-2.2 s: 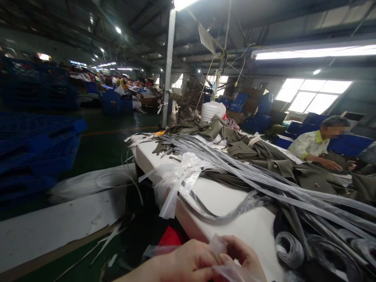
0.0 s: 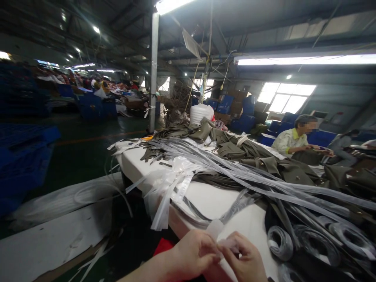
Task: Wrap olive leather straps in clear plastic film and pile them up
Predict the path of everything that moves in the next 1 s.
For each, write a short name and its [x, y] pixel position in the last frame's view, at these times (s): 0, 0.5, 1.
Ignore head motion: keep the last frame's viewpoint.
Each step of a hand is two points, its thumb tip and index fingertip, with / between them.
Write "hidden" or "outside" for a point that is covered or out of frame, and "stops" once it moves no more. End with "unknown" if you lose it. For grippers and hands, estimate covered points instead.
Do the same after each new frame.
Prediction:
left hand: [218, 259]/[210, 266] [220, 266]/[207, 274] unknown
right hand: [219, 243]/[223, 256] [221, 238]/[217, 231] unknown

